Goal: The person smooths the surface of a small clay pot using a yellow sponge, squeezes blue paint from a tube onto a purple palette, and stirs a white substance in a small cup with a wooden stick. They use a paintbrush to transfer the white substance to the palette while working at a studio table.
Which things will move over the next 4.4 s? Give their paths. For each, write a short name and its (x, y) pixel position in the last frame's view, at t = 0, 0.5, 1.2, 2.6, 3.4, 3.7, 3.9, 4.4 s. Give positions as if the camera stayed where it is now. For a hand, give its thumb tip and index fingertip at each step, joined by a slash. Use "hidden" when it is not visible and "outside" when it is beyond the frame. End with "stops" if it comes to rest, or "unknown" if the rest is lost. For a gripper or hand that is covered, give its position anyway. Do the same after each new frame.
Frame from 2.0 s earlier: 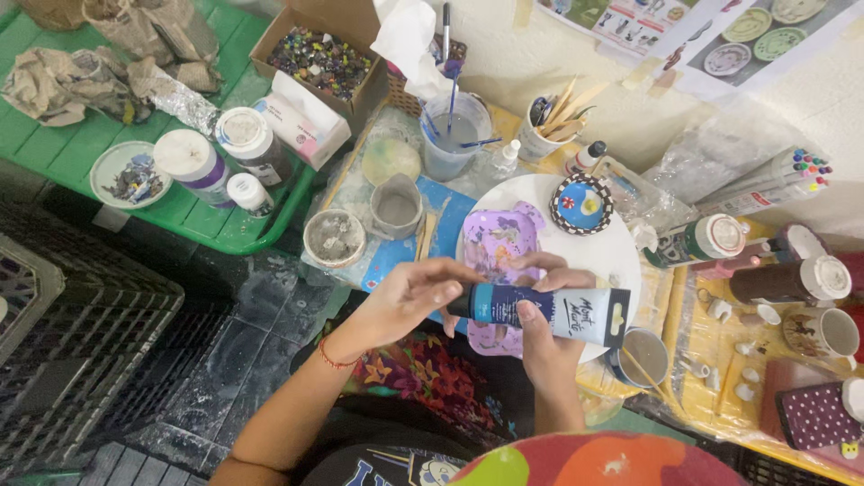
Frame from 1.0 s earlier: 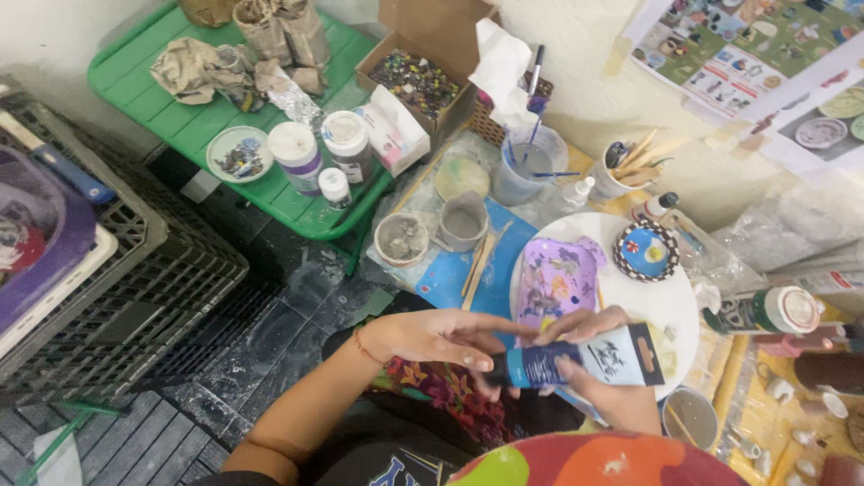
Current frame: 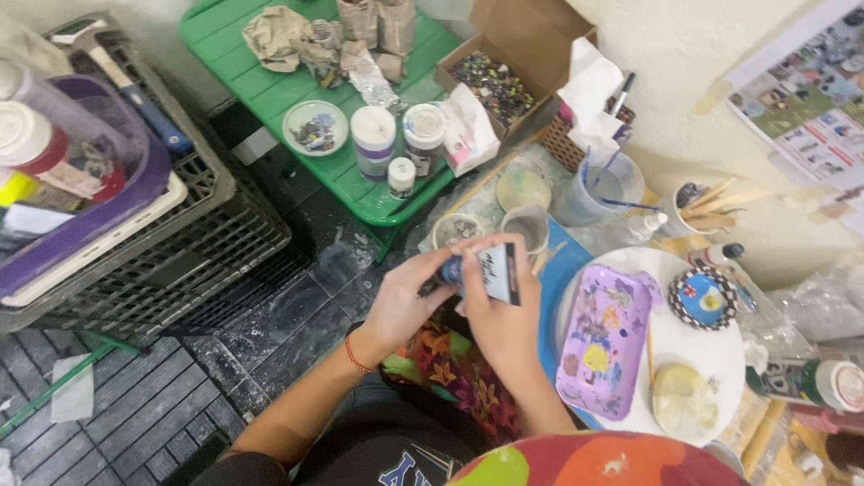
blue paint tube: (479, 271) (294, 156) (308, 75) stops
small white paint bottle: (401, 180) (401, 180) (391, 193) (495, 355) (524, 378) (582, 342) (590, 331) (599, 333)
small white bottle cap: (401, 170) (401, 170) (390, 185) (520, 362) (619, 403) (681, 353) (682, 354) (690, 354)
yellow-handled paintbrush: (649, 354) (649, 354) (649, 354) (649, 354) (649, 354) (649, 354) (649, 354) (676, 386)
left hand: (459, 288)/(453, 242) (318, 187)/(298, 167) (322, 98)/(300, 76) (523, 333)/(515, 361) (553, 359)/(545, 383) (577, 373)/(602, 335) (576, 348)/(611, 320) (587, 355)/(621, 323)
right hand: (469, 255)/(478, 252) (372, 223)/(394, 175) (383, 205)/(395, 160) (504, 367)/(526, 339) (615, 426)/(651, 420) (685, 357)/(716, 367) (676, 359)/(698, 360) (675, 353)/(686, 354)

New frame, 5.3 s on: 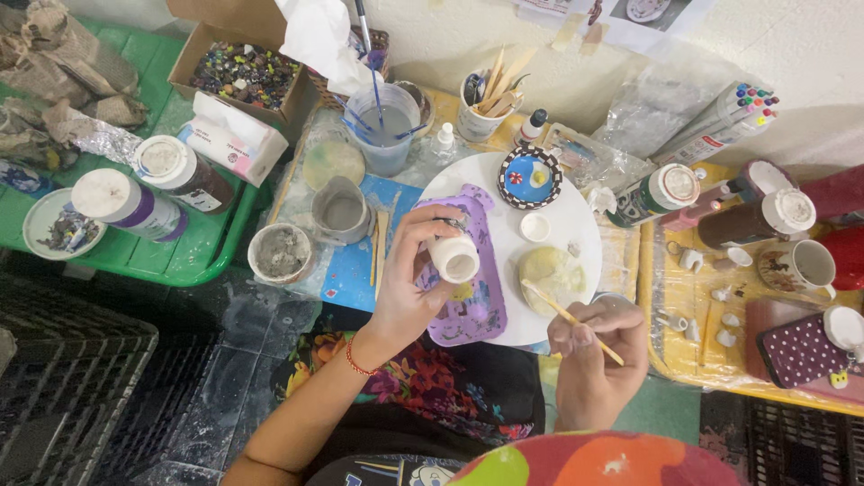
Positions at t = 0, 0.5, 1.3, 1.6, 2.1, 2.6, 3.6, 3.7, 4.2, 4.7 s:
small white paint bottle: (454, 258) (453, 281) (564, 374) (564, 369) (558, 364) stops
yellow-handled paintbrush: (572, 321) (586, 319) (694, 363) (688, 354) (682, 348) (693, 350) (691, 356) stops
left hand: (467, 280)/(454, 232) (476, 293)/(472, 256) (579, 397)/(588, 361) (583, 392)/(588, 358) (572, 386)/(582, 354) (566, 383)/(582, 353) stops
right hand: (580, 326)/(593, 327) (595, 334)/(610, 331) (696, 371)/(698, 359) (678, 350)/(682, 345) (670, 348)/(671, 344) (675, 347)/(680, 346) (673, 348)/(681, 349) (679, 349)/(684, 343) (677, 352)/(686, 352) (681, 355)/(684, 343)

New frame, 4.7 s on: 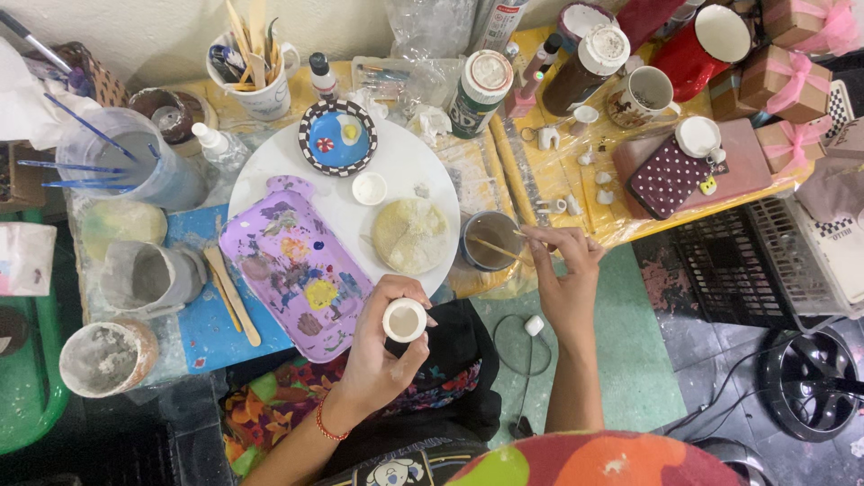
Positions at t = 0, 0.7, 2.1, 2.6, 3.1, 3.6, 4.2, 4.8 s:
small white paint bottle: (404, 323) (404, 322) (400, 322) (397, 322) (357, 317) (319, 319) (329, 318) (328, 314)
yellow-handled paintbrush: (540, 239) (540, 243) (540, 238) (536, 241) (555, 250) (480, 333) (369, 332) (359, 326)
left hand: (425, 330)/(421, 300) (425, 330)/(421, 300) (422, 331)/(418, 299) (420, 329)/(414, 297) (381, 327)/(358, 286) (354, 323)/(319, 290) (358, 324)/(323, 288) (358, 319)/(325, 284)
right hand: (529, 243)/(526, 232) (518, 242)/(528, 239) (524, 241)/(527, 234) (517, 244)/(518, 237) (556, 254)/(561, 244) (485, 334)/(486, 325) (394, 353)/(387, 348) (368, 335)/(361, 330)

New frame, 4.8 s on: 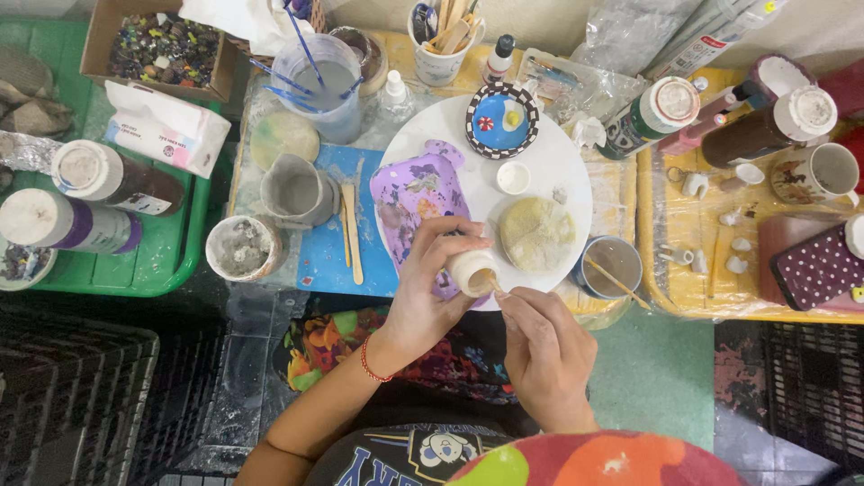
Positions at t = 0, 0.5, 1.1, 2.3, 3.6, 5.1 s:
small white paint bottle: (471, 270) (473, 273) (445, 253) (390, 229) stops
yellow-handled paintbrush: (502, 293) (502, 291) (570, 307) (464, 249) stops
left hand: (491, 285)/(484, 242) (491, 286)/(486, 243) (464, 266)/(450, 224) (422, 234)/(397, 201) stops
right hand: (503, 304)/(509, 297) (507, 302)/(518, 294) (612, 329)/(610, 316) (480, 280)/(478, 263) stops

